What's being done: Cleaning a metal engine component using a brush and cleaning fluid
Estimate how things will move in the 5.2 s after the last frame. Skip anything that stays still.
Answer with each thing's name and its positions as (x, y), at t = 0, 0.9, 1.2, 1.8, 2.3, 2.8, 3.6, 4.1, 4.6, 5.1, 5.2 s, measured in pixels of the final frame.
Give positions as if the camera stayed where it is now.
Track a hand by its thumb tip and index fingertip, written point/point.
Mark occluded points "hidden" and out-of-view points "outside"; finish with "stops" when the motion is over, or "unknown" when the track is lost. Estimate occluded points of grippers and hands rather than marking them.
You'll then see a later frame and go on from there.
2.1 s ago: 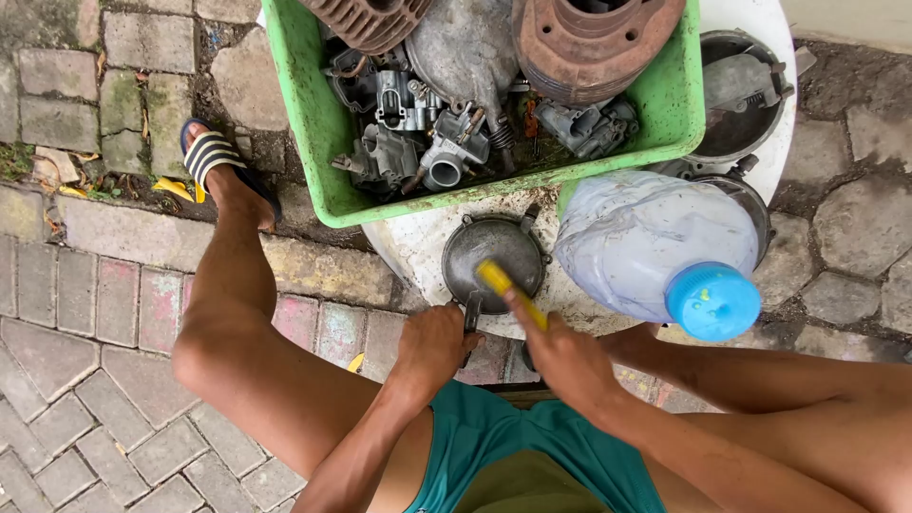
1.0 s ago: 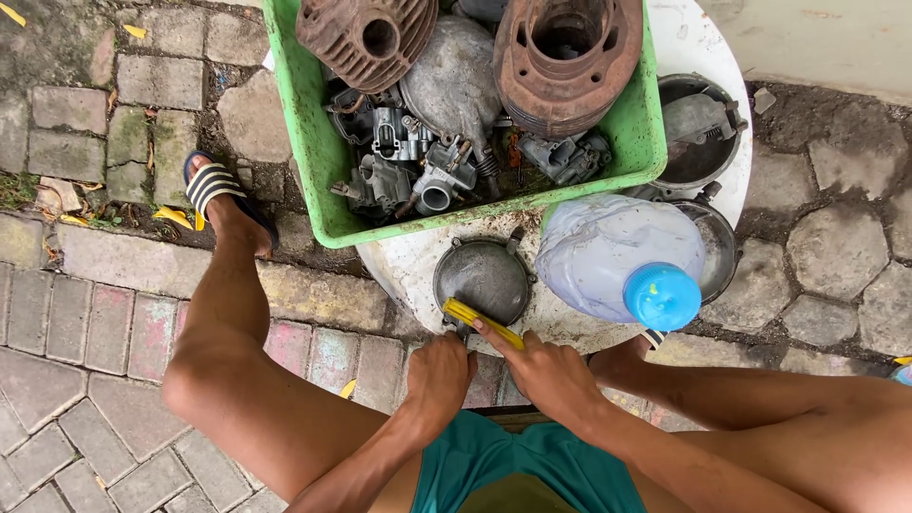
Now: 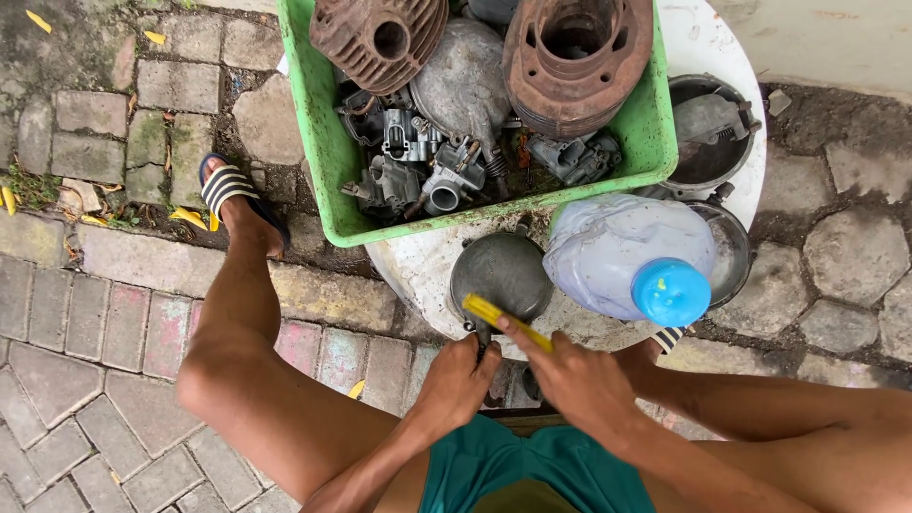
yellow brush: (519, 329) (542, 303) (539, 304) (528, 305) (521, 302) (521, 290) (500, 335) (517, 282) (500, 308) (524, 301) (517, 306)
round gray metal engine cover with stem: (500, 282) (498, 282) (496, 281) (498, 286) (497, 286) (496, 284) (498, 281) (494, 283) (483, 289) (471, 280) (473, 282)
left hand: (495, 348)/(486, 373) (494, 345)/(479, 373) (497, 351)/(484, 371) (508, 348)/(486, 376) (508, 344)/(481, 380) (504, 347)/(485, 367) (502, 353)/(487, 370) (511, 358)/(481, 344) (448, 329)/(482, 360) (456, 330)/(454, 353) (461, 337)/(452, 354)
right hand: (532, 355)/(506, 318) (549, 340)/(536, 296) (548, 342)/(531, 297) (588, 355)/(514, 295) (545, 342)/(509, 289) (537, 314)/(508, 288) (503, 343)/(475, 321) (521, 298)/(495, 273) (503, 323)/(488, 305) (526, 324)/(509, 301) (527, 327)/(495, 292)

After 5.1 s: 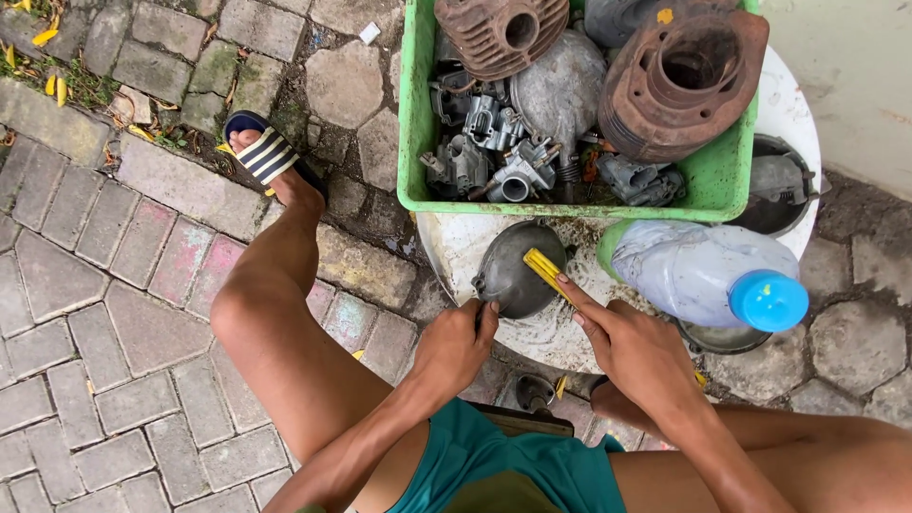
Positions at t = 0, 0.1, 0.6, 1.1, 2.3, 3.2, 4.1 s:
yellow brush: (577, 296) (570, 299) (566, 329) (598, 284) (574, 275) (566, 297) (570, 303)
round gray metal engine cover with stem: (522, 269) (524, 271) (536, 274) (535, 281) (531, 277) (535, 277) (541, 280)
left hand: (499, 311)/(487, 335) (503, 319)/(485, 334) (513, 325)/(492, 333) (517, 330)/(492, 332) (515, 328)/(492, 332) (517, 327)/(496, 334) (521, 332)/(499, 336)
right hand: (577, 317)/(561, 294) (577, 320)/(551, 282) (574, 345)/(538, 310) (594, 304)/(583, 267) (569, 299)/(574, 255) (567, 318)/(555, 278) (567, 320)/(559, 287)

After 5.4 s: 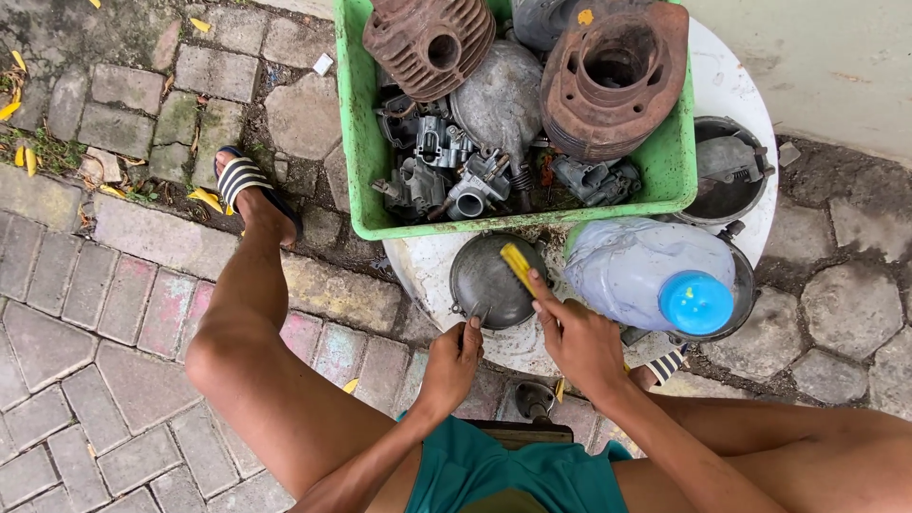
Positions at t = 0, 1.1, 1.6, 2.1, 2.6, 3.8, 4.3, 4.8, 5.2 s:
yellow brush: (542, 292) (537, 327) (562, 297) (565, 306) (548, 323) (557, 287) (541, 309) (522, 322) (524, 293)
left hand: (473, 321)/(483, 354) (482, 328)/(496, 357) (484, 324)/(494, 358) (480, 310)/(490, 344) (477, 300)/(491, 336) (478, 316)/(491, 351) (483, 328)/(493, 364) (489, 336)/(502, 367) (491, 336)/(507, 368)
right hand: (541, 310)/(530, 280) (533, 339)/(514, 307) (559, 314)/(549, 281) (566, 319)/(552, 287) (550, 335)/(526, 307) (555, 314)/(553, 278) (549, 325)/(519, 286) (544, 325)/(505, 291) (529, 315)/(501, 277)

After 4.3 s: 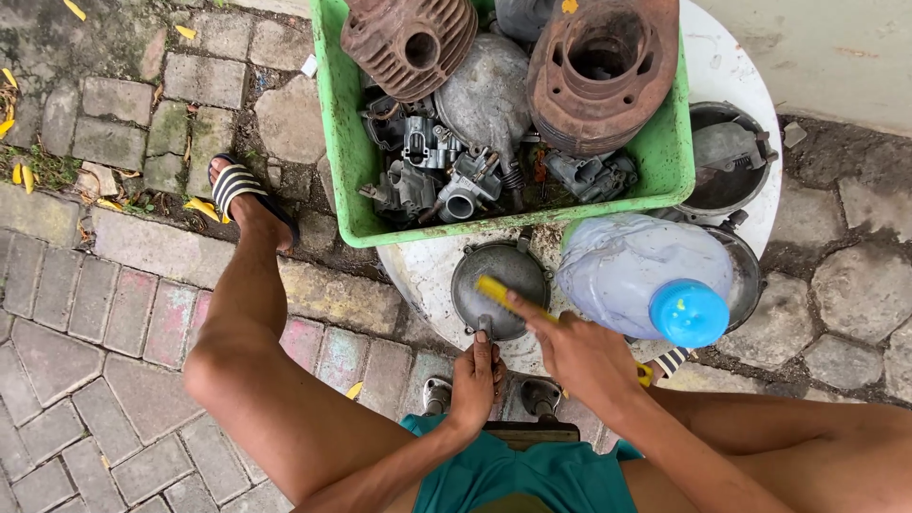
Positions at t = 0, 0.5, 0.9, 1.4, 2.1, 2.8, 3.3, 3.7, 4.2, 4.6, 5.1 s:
yellow brush: (539, 313) (521, 328) (521, 297) (503, 325) (552, 290) (551, 303) (525, 358) (536, 347) (571, 309) (555, 310) (555, 310)
round gray metal engine cover with stem: (500, 289) (500, 293) (498, 291) (499, 289) (496, 293) (496, 303) (501, 306) (500, 307) (504, 305) (513, 315) (523, 359)
left hand: (480, 334)/(493, 370) (488, 341)/(502, 373) (489, 341)/(508, 374) (491, 341)/(508, 374) (478, 341)/(491, 373) (475, 347)/(479, 387) (478, 349)/(486, 391) (479, 349)/(487, 389) (488, 352)/(505, 393) (503, 353)/(478, 372) (605, 308)/(594, 255)
right hand: (547, 330)/(515, 291) (542, 330)/(501, 296) (526, 321)/(495, 282) (525, 326)/(483, 291) (552, 310)/(545, 272) (549, 326)/(549, 282) (536, 377)/(532, 328) (545, 374)/(529, 328) (576, 347)/(581, 307) (572, 356)/(572, 304) (630, 274)/(698, 207)

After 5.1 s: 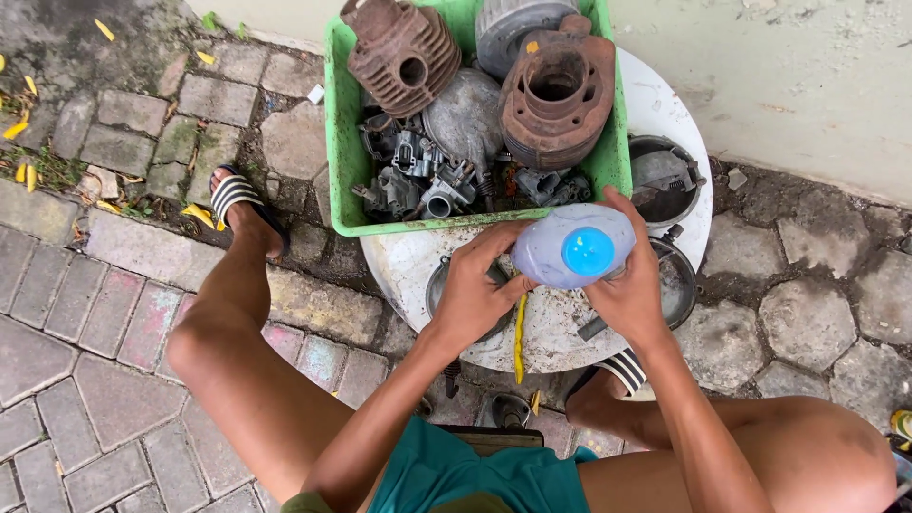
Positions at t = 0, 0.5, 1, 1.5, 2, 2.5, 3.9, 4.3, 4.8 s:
yellow brush: (520, 316) (520, 316) (520, 316) (520, 316) (520, 316) (520, 316) (520, 316) (519, 299) (501, 315)
round gray metal engine cover with stem: (467, 296) (467, 296) (449, 300) (456, 298) (454, 296) (454, 295) (464, 298) (464, 298) (455, 294)
plastic bottle with blue cap: (573, 245) (588, 284) (589, 371) (586, 401) (586, 401) (584, 408) (568, 244) stops
left hand: (544, 274)/(535, 229) (530, 285)/(526, 243) (450, 312)/(441, 286) (459, 326)/(445, 285) (469, 340)/(458, 301) (450, 354)/(459, 316) (524, 256)/(521, 217) (444, 286)/(449, 249) (444, 328)/(421, 274)
right hand: (569, 254)/(617, 196) (572, 275)/(607, 238) (559, 356)/(582, 302) (534, 368)/(559, 333) (534, 369)/(558, 329) (542, 380)/(562, 342) (520, 340)/(535, 322) (517, 339)/(526, 309) (506, 353)/(520, 321)

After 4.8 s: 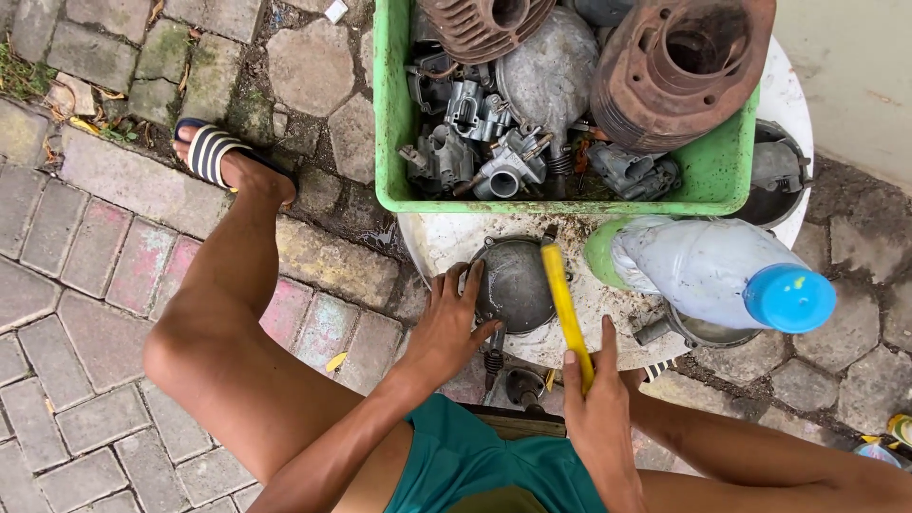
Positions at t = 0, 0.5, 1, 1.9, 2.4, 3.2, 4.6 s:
yellow brush: (567, 316) (536, 318) (538, 330) (560, 316) (594, 305) (595, 274) (569, 299)
left hand: (501, 323)/(477, 259) (496, 299)/(480, 254) (452, 314)/(482, 278) (462, 319)/(485, 306) (459, 316)/(485, 292) (472, 309)/(486, 280) (459, 303)/(476, 274)
right hand: (572, 361)/(589, 325) (538, 370)/(537, 325) (536, 383)/(537, 335) (558, 364)/(559, 314) (585, 354)/(582, 305) (595, 324)/(575, 302) (562, 343)/(560, 298)

